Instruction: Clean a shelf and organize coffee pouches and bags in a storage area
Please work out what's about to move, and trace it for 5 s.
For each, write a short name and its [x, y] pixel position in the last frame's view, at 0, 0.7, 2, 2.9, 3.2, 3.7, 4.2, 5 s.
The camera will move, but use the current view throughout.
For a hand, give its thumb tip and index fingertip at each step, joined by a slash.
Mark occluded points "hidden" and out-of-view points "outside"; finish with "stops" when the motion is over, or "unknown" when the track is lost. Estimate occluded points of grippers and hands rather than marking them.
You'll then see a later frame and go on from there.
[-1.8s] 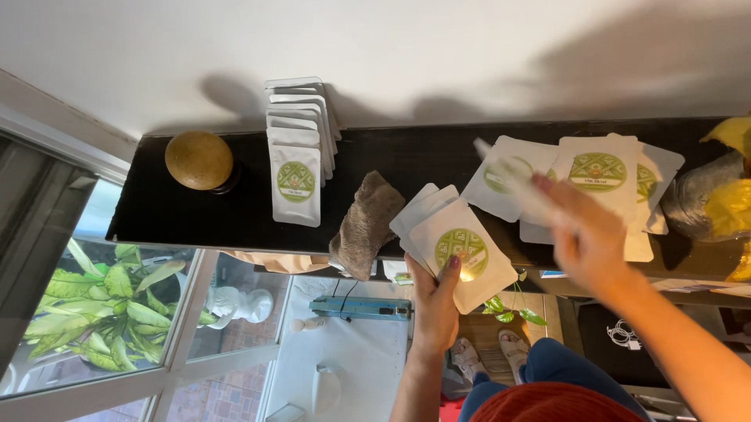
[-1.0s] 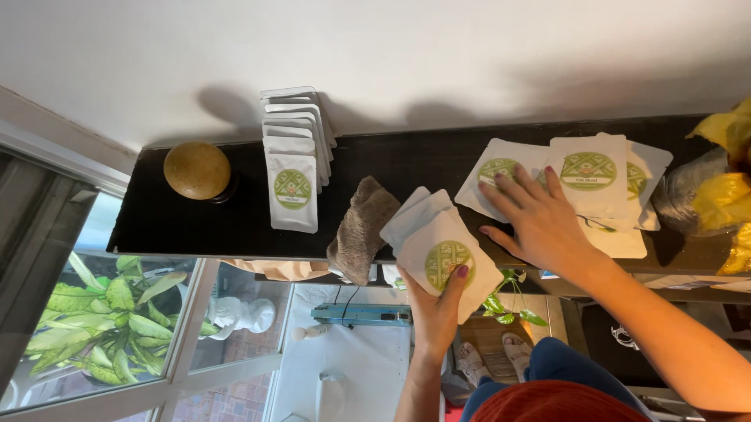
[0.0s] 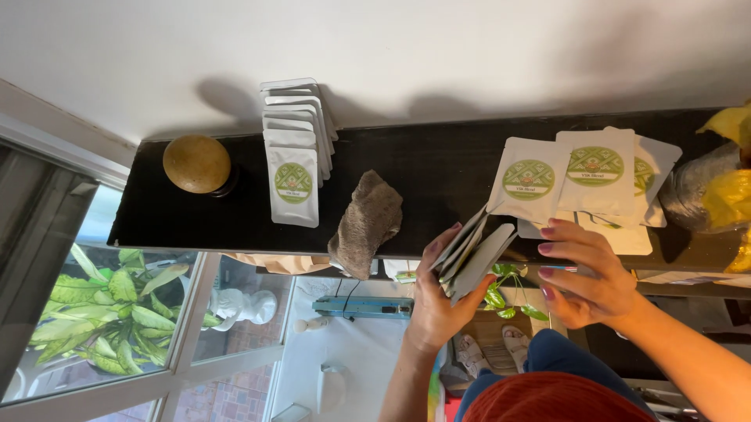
large bunch of white coffee pouches: [472, 252] [446, 246] [493, 251] [496, 256] [493, 253] [495, 253] [481, 250] [486, 227]
white pouch with green label: [483, 260] [456, 256] hidden hidden hidden hidden hidden hidden
white pouch with green label: [652, 172] [652, 172] [652, 172] [652, 172] [627, 174] [618, 178] [570, 201] hidden
left hand: [492, 276]/[442, 240] [462, 257]/[413, 225] [510, 274]/[480, 236] [503, 277]/[485, 244] [496, 270]/[474, 238] [498, 267]/[472, 232] [461, 261]/[478, 236] [496, 273]/[462, 203]
right hand: [547, 290]/[540, 275] [525, 208]/[523, 197] [575, 296]/[550, 242] [600, 314]/[562, 263] [618, 237]/[608, 195] [641, 226]/[621, 194] [604, 226]/[585, 218] [522, 271]/[552, 134]

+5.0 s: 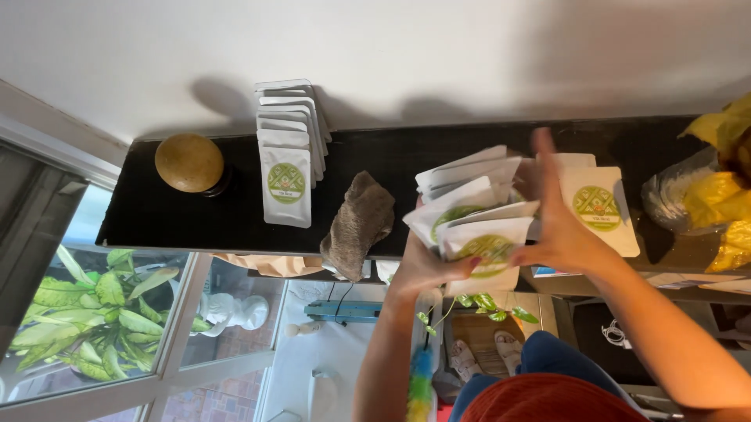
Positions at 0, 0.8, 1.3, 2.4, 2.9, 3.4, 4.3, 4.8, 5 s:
large bunch of white coffee pouches: [475, 223] [474, 197] [469, 185] [373, 129] [376, 128] [385, 141] [368, 142] [376, 139] [376, 139]
small bunch of white coffee pouches: [593, 205] [593, 205] [593, 205] [593, 205] [593, 205] [554, 198] [560, 197] [560, 197] [551, 193]
brown cleaning cloth: [359, 223] [359, 223] [359, 223] [359, 223] [376, 215] [369, 221] [380, 234] [375, 247] [466, 265]
left hand: [485, 269]/[452, 200] [491, 246]/[420, 155] [473, 231]/[414, 149] [384, 181]/[330, 112] [381, 185]/[327, 140] [368, 225]/[380, 210] [381, 212]/[334, 174] [375, 237]/[344, 189] [461, 245]/[453, 196]
right hand: [508, 264]/[537, 132] [470, 241]/[496, 145] [465, 236]/[501, 138] [368, 166]/[407, 66] [405, 158]/[411, 109] [546, 215]/[571, 193] [389, 197]/[390, 123] [475, 199]/[466, 155] [574, 200]/[600, 175]

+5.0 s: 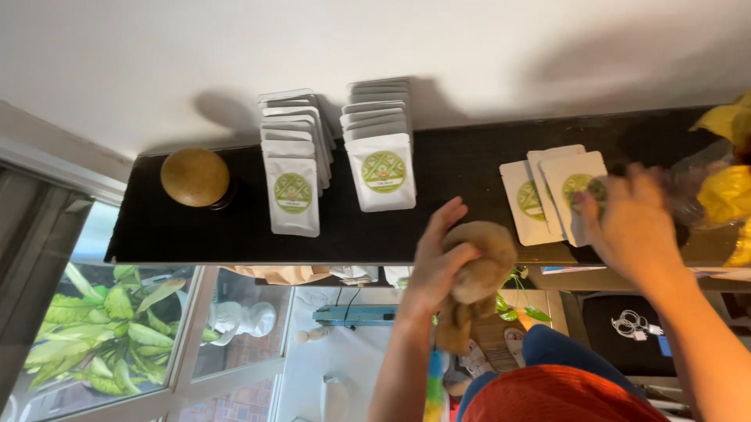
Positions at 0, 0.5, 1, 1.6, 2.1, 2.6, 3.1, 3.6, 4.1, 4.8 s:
small bunch of white coffee pouches: [557, 196] [538, 188] [496, 155] [465, 116] [465, 116] [459, 131] [468, 121] stops
brown cleaning cloth: [475, 272] [534, 243] [491, 235] [415, 252] [392, 245] [401, 246] [456, 227] [528, 206] [513, 204] [592, 146]
left hand: [471, 253]/[460, 204] [537, 243]/[488, 179] [491, 243]/[451, 185] [402, 244]/[375, 206] [383, 225]/[348, 195] [396, 229]/[353, 196] [449, 210]/[435, 177] [365, 220]/[333, 201] [330, 221]/[265, 201] [514, 165]/[454, 128]
right hand: [582, 202]/[606, 176] [554, 222]/[600, 157] [498, 175]/[516, 136] [486, 132]/[522, 96] [395, 197]/[409, 178] [466, 161]/[474, 145] [489, 143]/[508, 129] [529, 204]/[528, 183] [506, 235]/[493, 213] [583, 172]/[585, 146]

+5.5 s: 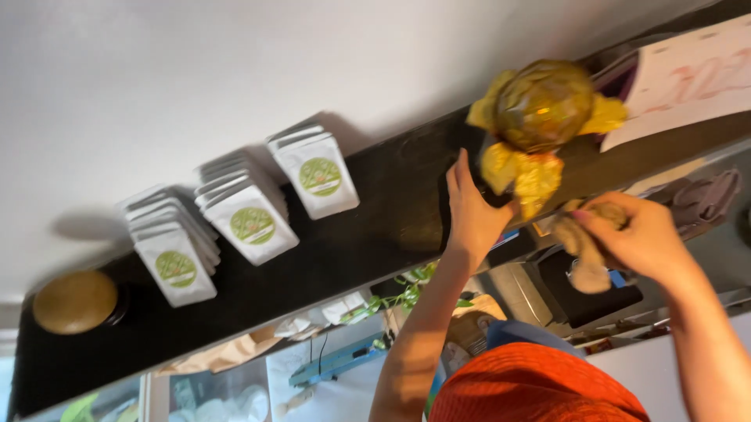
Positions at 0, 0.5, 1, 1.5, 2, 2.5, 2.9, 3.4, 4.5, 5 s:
brown cleaning cloth: [587, 244] [608, 236] [594, 241] [728, 209] [745, 146] [696, 157] [717, 202] [579, 256] [539, 287] [538, 298]
vase with golden flower: [537, 129] [454, 139] [436, 147] stops
2025 desk calendar: [686, 80] [686, 80] [686, 80] [686, 80] [685, 73] [600, 92] stops
left hand: [515, 198]/[465, 151] [454, 158]/[449, 136] [444, 200]/[394, 179] [615, 208]/[591, 179] [630, 137]/[589, 95] [576, 153]/[524, 114] [607, 234]/[600, 202] [567, 270]/[562, 259] [533, 296]/[523, 298] [541, 303]/[526, 307]
right hand: [583, 215]/[584, 215] [612, 202]/[614, 210] [590, 221]/[603, 217] [714, 170]/outside [724, 122]/outside [667, 140]/[699, 68] [738, 151]/[738, 149] [586, 252]/[578, 239] [546, 272]/[534, 265] [544, 274]/[531, 267]

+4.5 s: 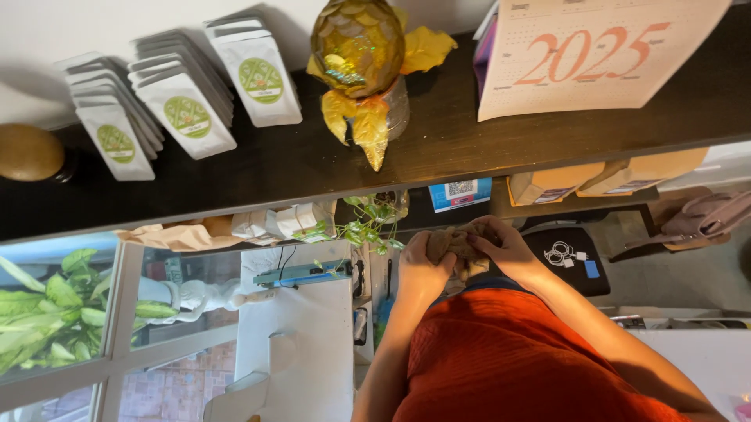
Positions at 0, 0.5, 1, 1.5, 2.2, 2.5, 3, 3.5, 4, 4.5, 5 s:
brown cleaning cloth: [459, 249] [454, 258] [459, 253] [459, 255] [453, 262] [464, 263] [480, 248] [499, 246] [554, 261] [605, 317] [604, 267]
left hand: [448, 255]/[438, 254] [450, 262]/[436, 263] [449, 261]/[439, 266] [451, 260]/[439, 267] [443, 249]/[449, 264] [450, 241]/[450, 249] [483, 256]/[467, 227] [501, 249]/[499, 227] [564, 276]/[569, 259] [562, 257]/[560, 239] [487, 152]/[502, 153]
right hand: [472, 236]/[465, 227] [470, 238]/[463, 229] [469, 238]/[463, 227] [469, 237]/[461, 228] [458, 267]/[448, 234] [467, 235]/[459, 244] [484, 212]/[467, 210] [555, 220]/[555, 204] [558, 285]/[566, 263] [652, 335]/[624, 303] [643, 278]/[621, 256]

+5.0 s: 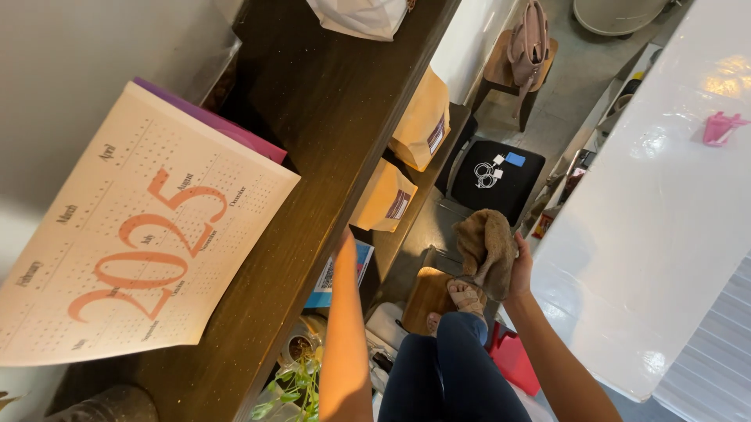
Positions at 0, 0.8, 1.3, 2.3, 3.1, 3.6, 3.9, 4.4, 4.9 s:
brown cleaning cloth: [486, 251] [399, 207] [426, 214] [474, 227] [483, 215] [493, 197] [503, 152] [443, 110] [430, 97]
brown paper coffee bag: [384, 197] [433, 346] [400, 331] [361, 224] [374, 193] stops
brown paper coffee bag: [422, 120] [422, 120] [422, 120] [422, 120] [422, 120] [419, 124] [444, 227] [465, 302] [438, 245]
left hand: [320, 240]/[334, 223] [393, 346]/[399, 338] [382, 356]/[391, 356] [342, 252]/[326, 247] [409, 203]/[373, 194] [406, 122]/[402, 126] [418, 211]/[422, 211] [433, 317]/[442, 308] [424, 226]/[428, 230]
right hand: [518, 230]/[486, 225] [401, 219]/[396, 205] [369, 227]/[365, 213] [476, 233]/[471, 224] [490, 210]/[489, 196] [492, 197]/[506, 183] [499, 166]/[504, 146] [446, 126]/[436, 122] [419, 91]/[418, 76]

